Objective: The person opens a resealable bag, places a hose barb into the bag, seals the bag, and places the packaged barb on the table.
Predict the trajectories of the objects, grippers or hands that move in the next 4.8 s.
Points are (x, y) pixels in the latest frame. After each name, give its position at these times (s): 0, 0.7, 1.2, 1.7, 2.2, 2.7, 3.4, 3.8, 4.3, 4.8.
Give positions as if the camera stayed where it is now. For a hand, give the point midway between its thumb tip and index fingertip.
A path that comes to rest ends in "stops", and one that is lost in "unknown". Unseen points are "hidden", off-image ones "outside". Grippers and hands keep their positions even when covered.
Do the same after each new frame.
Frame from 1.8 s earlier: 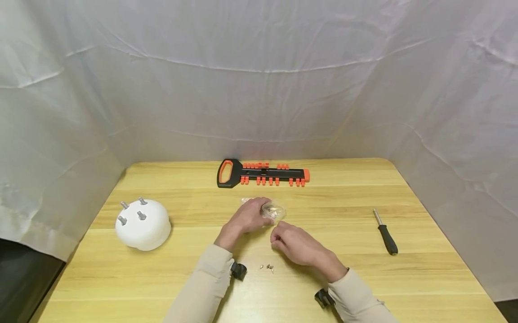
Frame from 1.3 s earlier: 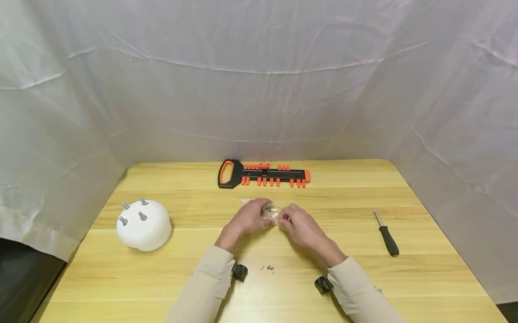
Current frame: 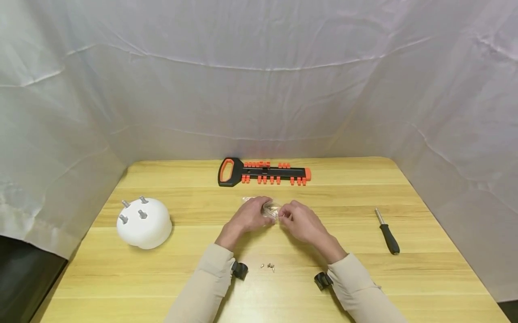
small metal hose barb: (274, 270) (274, 270) (274, 270) (274, 268) hidden hidden hidden (275, 208) hidden hidden
right hand: (282, 220) (280, 244) (276, 263) (274, 269) (279, 268) (281, 262) (286, 222) (280, 213) (283, 216) (280, 231)

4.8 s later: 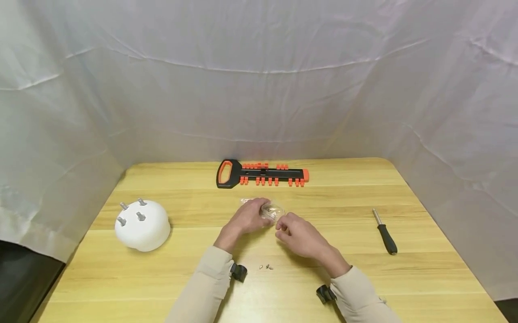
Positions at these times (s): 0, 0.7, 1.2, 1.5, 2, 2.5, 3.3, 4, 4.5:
small metal hose barb: (271, 268) (271, 268) (269, 267) (269, 268) (271, 267) hidden hidden (272, 210) hidden
right hand: (278, 232) (274, 261) (272, 268) (272, 269) (273, 269) (276, 267) (277, 229) (276, 214) (279, 220)

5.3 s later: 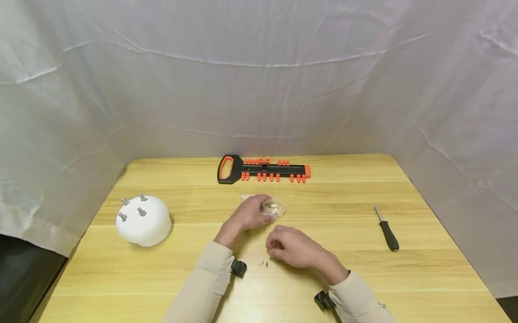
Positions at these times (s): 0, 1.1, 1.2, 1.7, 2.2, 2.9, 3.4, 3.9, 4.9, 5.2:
small metal hose barb: (267, 264) (265, 264) (266, 264) hidden hidden (275, 206) hidden hidden hidden hidden
right hand: (270, 252) (269, 266) (270, 265) (275, 241) (278, 220) (279, 210) (283, 214) (279, 228) (263, 263) (263, 264)

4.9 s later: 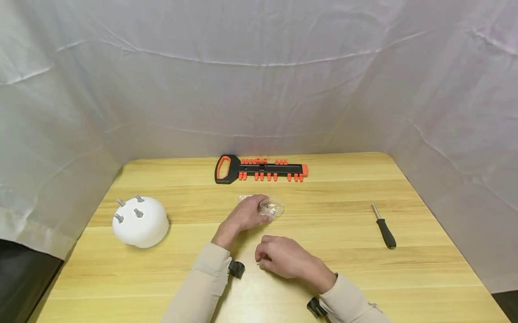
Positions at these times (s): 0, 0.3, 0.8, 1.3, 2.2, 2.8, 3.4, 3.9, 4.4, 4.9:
clear resealable plastic bag: (270, 209) (270, 209) (270, 209) (270, 209) (267, 209) (266, 210) (266, 210) (267, 210) (259, 210) (258, 210)
small metal hose barb: (258, 264) (258, 264) hidden hidden hidden (272, 207) hidden hidden hidden hidden
right hand: (261, 262) (261, 263) (264, 265) (270, 243) (277, 214) (277, 209) (273, 218) (277, 219) stops

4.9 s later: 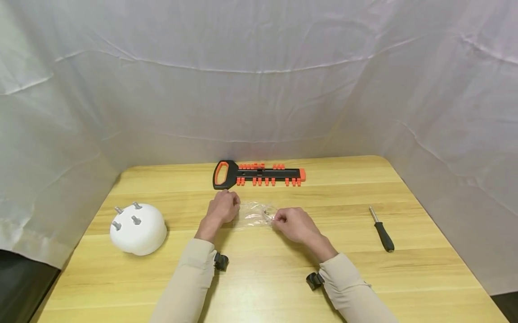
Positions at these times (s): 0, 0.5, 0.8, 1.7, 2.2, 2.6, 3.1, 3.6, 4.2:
clear resealable plastic bag: (256, 214) (258, 218) (262, 221) (274, 230) (273, 226) (273, 218) (272, 217) (273, 215) (276, 213)
left hand: (239, 205) (239, 210) (239, 218) (260, 251) (257, 243) (259, 236) (259, 233) (260, 207) (259, 200)
right hand: (274, 225) (279, 224) (282, 220) (283, 211) (285, 203) (288, 197) (288, 197) (289, 195) (286, 214)

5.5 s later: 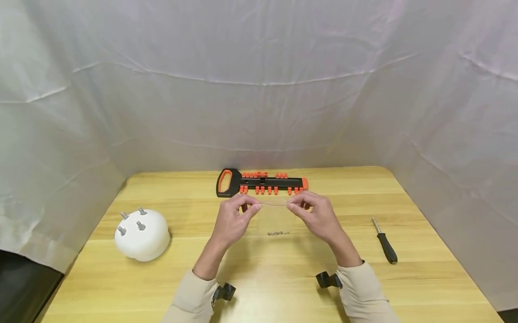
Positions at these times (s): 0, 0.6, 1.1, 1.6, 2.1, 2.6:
left hand: (262, 205) (265, 207) (272, 211) (273, 213) (260, 207) (258, 212)
right hand: (290, 205) (283, 208) (278, 212) (277, 214) (289, 210) (291, 212)

